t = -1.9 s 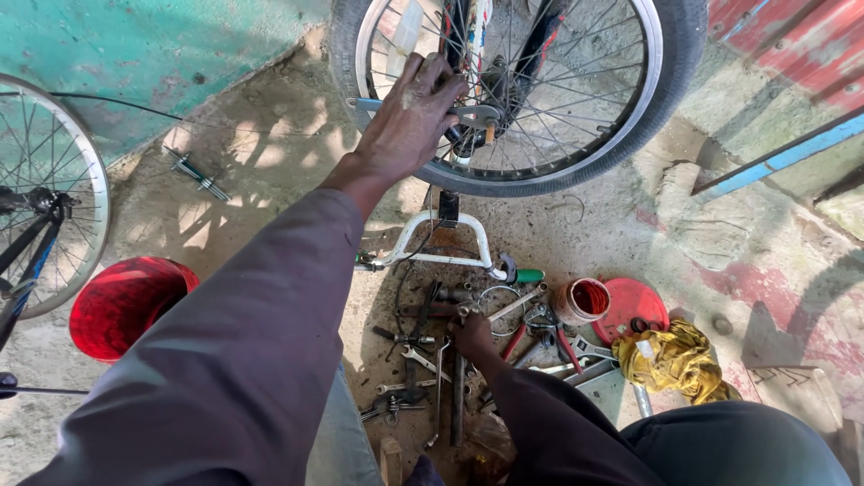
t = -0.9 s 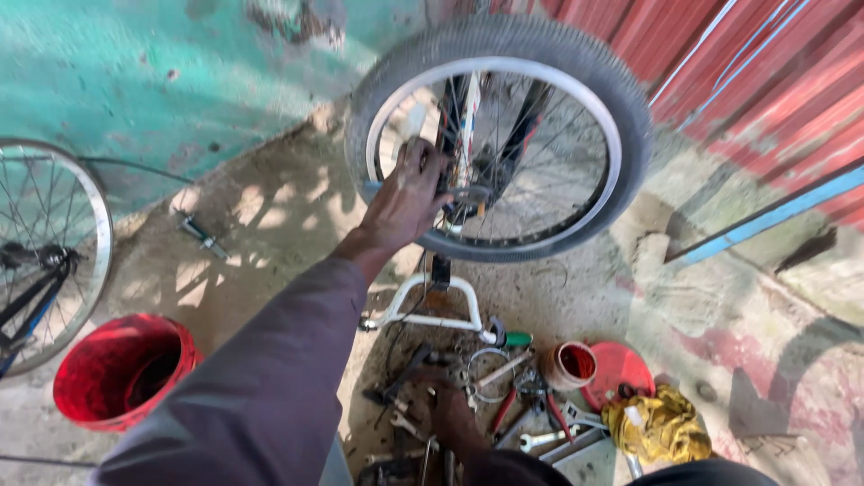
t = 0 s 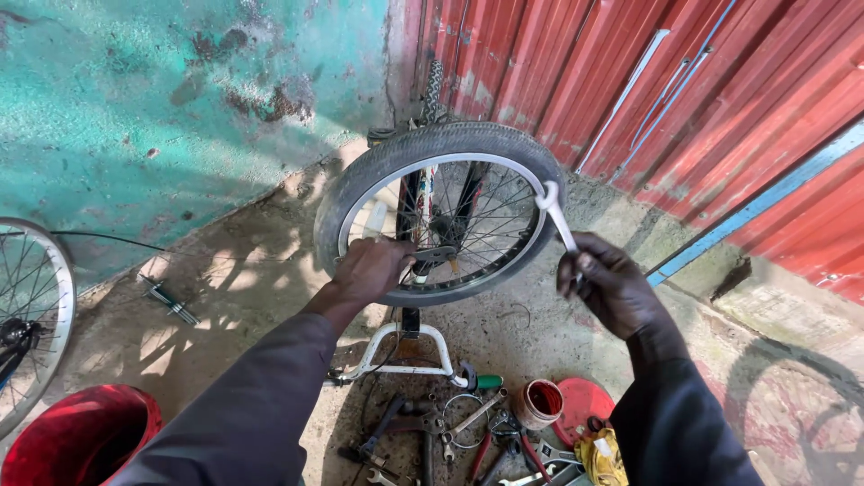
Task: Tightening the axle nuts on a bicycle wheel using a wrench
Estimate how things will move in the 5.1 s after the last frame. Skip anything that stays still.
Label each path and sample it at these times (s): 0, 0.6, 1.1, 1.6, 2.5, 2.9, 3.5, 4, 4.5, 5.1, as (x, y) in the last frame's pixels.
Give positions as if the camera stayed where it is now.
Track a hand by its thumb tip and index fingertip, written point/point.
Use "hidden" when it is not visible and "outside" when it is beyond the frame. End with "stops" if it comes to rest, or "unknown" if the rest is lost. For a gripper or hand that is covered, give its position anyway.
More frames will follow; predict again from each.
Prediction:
bicycle wheel with wide grey tyre: (440, 216) (441, 218) (438, 220) (444, 218) (433, 243) (440, 235) (436, 224) stops
flat cone wrench with blue handle: (421, 255) (427, 248) (404, 175) (322, 197) (310, 159) (311, 166) (310, 171) (392, 229) (395, 244) (399, 244)
silver combination wrench: (562, 227) (513, 235) (542, 230) (548, 224) (554, 218) (552, 226) (539, 234) (539, 232) (539, 232) (506, 230)
left hand: (407, 266)/(407, 267) (416, 251)/(405, 254) (407, 189)/(398, 194) (356, 189)/(326, 191) (339, 159)/(318, 181) (336, 166)/(318, 178) (340, 181)/(305, 186) (376, 237)/(377, 226) (382, 247)/(385, 235) (383, 247)/(386, 238)
right hand: (576, 259)/(559, 241) (516, 258)/(504, 263) (534, 249)/(522, 254) (545, 241)/(532, 251) (556, 239)/(540, 255) (552, 247)/(545, 277) (537, 251)/(523, 263) (532, 253)/(523, 261) (535, 253)/(522, 264) (503, 256)/(486, 252)

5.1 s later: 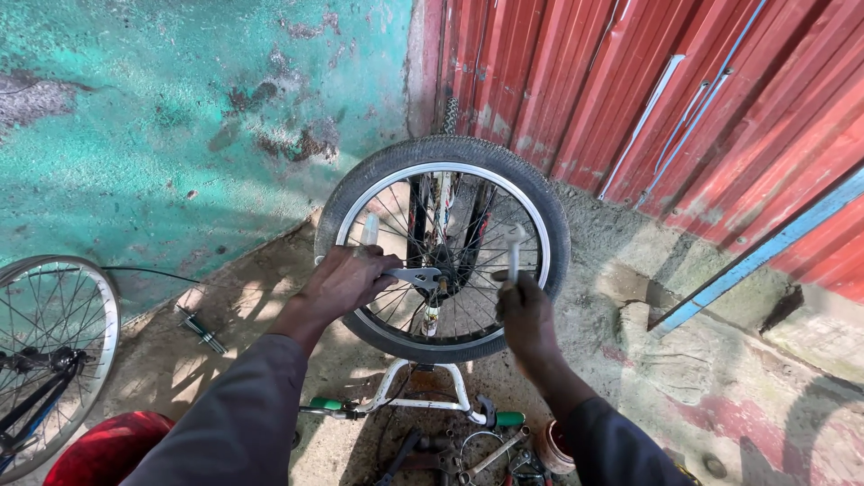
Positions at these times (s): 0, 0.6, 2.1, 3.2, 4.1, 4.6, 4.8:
silver combination wrench: (513, 259) (471, 262) (465, 266) (467, 271) (465, 273) (471, 277) (479, 288)
left hand: (390, 277)/(394, 268) (389, 280)/(391, 272) (396, 274)/(398, 270) (396, 284)/(394, 282) (386, 295)/(383, 285) (392, 264)/(387, 251) (391, 268)/(384, 256)
right hand: (509, 285)/(493, 282) (439, 290)/(447, 285) (439, 280)/(447, 287) (446, 282)/(438, 291) (446, 284)/(439, 297) (483, 290)/(463, 314) (488, 294)/(494, 323)

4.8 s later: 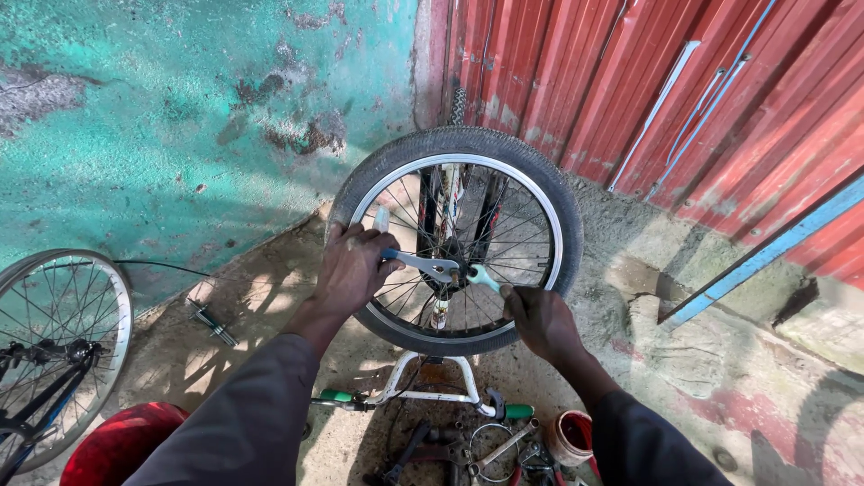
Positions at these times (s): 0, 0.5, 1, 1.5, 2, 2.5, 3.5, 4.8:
flat cone wrench with blue handle: (421, 263) (420, 278) (423, 275) (421, 268) hidden hidden (423, 271) (443, 284)
silver combination wrench: (494, 285) (460, 306) (440, 317) (430, 362) (420, 407) stops
offset ring spanner: (504, 447) (504, 447) (504, 447) (504, 447) (504, 447) (504, 447) hidden (454, 301)
left hand: (404, 264)/(397, 252) (405, 282)/(389, 283) (404, 279)/(391, 281) (400, 275)/(388, 264) unknown
right hand: (501, 290)/(507, 319) (464, 311)/(448, 342) (447, 303)/(426, 336) (462, 414)/(468, 417) (461, 432)/(464, 438) (469, 470)/(475, 475) (484, 432)/(480, 437) (477, 294)/(448, 307)

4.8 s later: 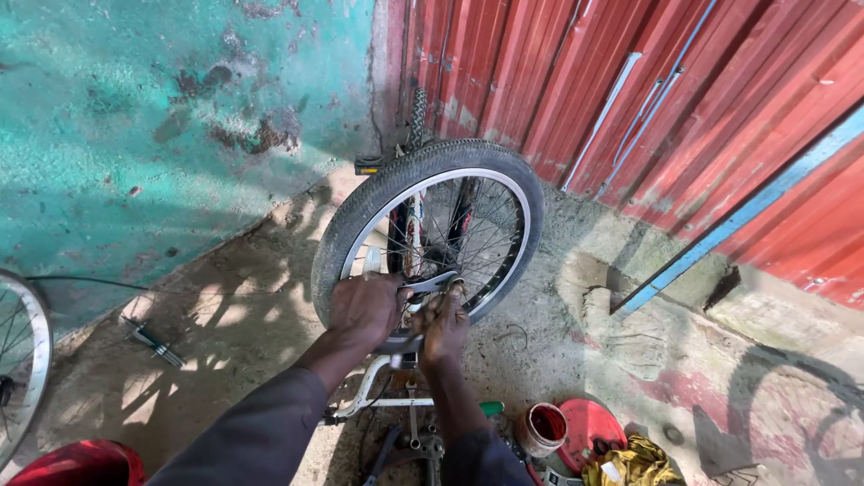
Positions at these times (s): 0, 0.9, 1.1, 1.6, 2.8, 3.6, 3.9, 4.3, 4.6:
bicycle wheel with wide grey tyre: (429, 246) (430, 247) (427, 246) (430, 248) (429, 248) (434, 247) (433, 259) (440, 257) (443, 261)
flat cone wrench with blue handle: (424, 285) (431, 286) (434, 290) (443, 295) (439, 297) (442, 299) (449, 317) stops
offset ring spanner: (439, 302) (420, 336) (427, 346) (442, 338) (453, 315) (450, 311) (458, 316) (473, 325) (475, 329)
left hand: (404, 301)/(394, 307) (409, 305)/(400, 309) (418, 317)/(409, 325) (431, 297)/(430, 315) (428, 298)/(437, 322) (426, 303)/(426, 330) (439, 318)/(441, 338) stops
right hand: (459, 293)/(430, 309) (464, 289)/(444, 300) (466, 287)/(446, 305) (469, 284)/(446, 308) (437, 320)/(417, 338) (441, 332)/(426, 327) (470, 332)/(471, 326) (469, 343)/(441, 370) (468, 344)/(448, 375)

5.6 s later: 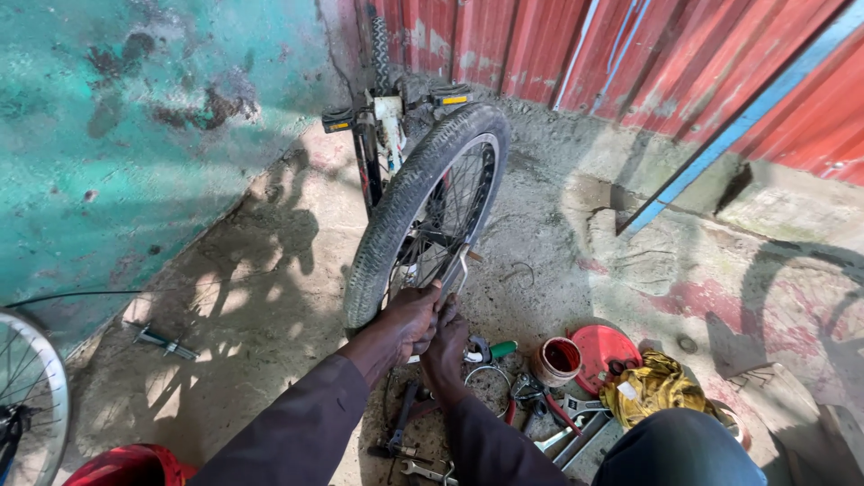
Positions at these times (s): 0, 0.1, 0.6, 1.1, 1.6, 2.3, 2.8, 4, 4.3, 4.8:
flat cone wrench with blue handle: (451, 273) (452, 270) (450, 272) (449, 264) (439, 260) stops
offset ring spanner: (460, 285) (462, 283) (463, 282) (461, 272) (463, 242) (439, 314) (434, 314) (456, 245) (470, 237) (438, 313)
left hand: (435, 283)/(440, 315) (435, 282)/(440, 314) (438, 282)/(441, 314) (444, 268)/(447, 305) (440, 272)/(441, 297) (433, 271)/(437, 297) (432, 266)/(437, 296) stops
right hand: (446, 305)/(443, 327) (445, 313)/(452, 324) (444, 304)/(438, 305) (447, 294)/(432, 288) (467, 246)/(461, 248) (462, 252)/(445, 267) (454, 243)/(439, 265) (455, 246)/(447, 267) (467, 242)/(472, 234) (461, 243)/(449, 264)

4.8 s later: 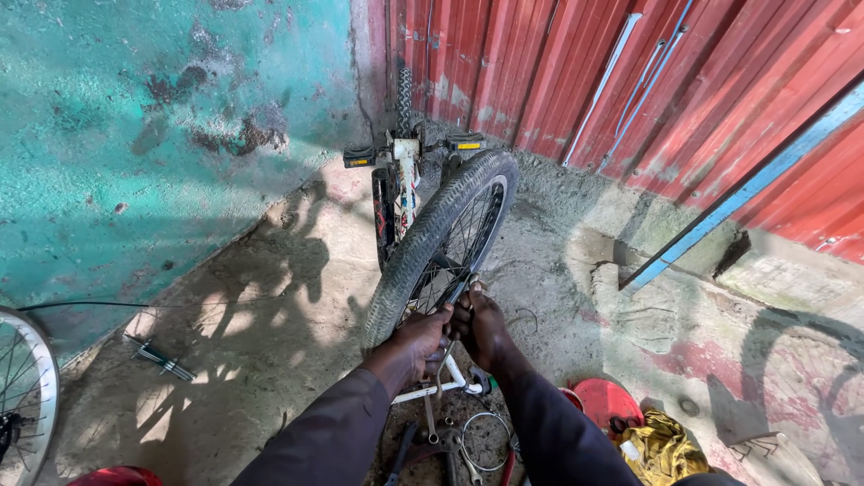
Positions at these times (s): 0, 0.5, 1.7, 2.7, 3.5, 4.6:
bicycle wheel with wide grey tyre: (441, 257) (441, 256) (440, 253) (445, 263) (532, 281) (492, 334)
flat cone wrench with blue handle: (455, 294) (451, 295) (454, 291) (444, 317) (585, 418) (500, 351)
offset ring spanner: (447, 351) (482, 278) hidden hidden hidden hidden
left hand: (450, 302)/(450, 332) (453, 304)/(451, 333) (449, 299)/(447, 330) (489, 325)/(464, 337) (575, 435)/(582, 410) (500, 371)/(469, 405)
right hand: (474, 285)/(460, 304) (481, 289)/(480, 279) (493, 339)/(492, 339) (442, 280)/(448, 290) (544, 308)/(552, 321) (510, 350)/(531, 336)

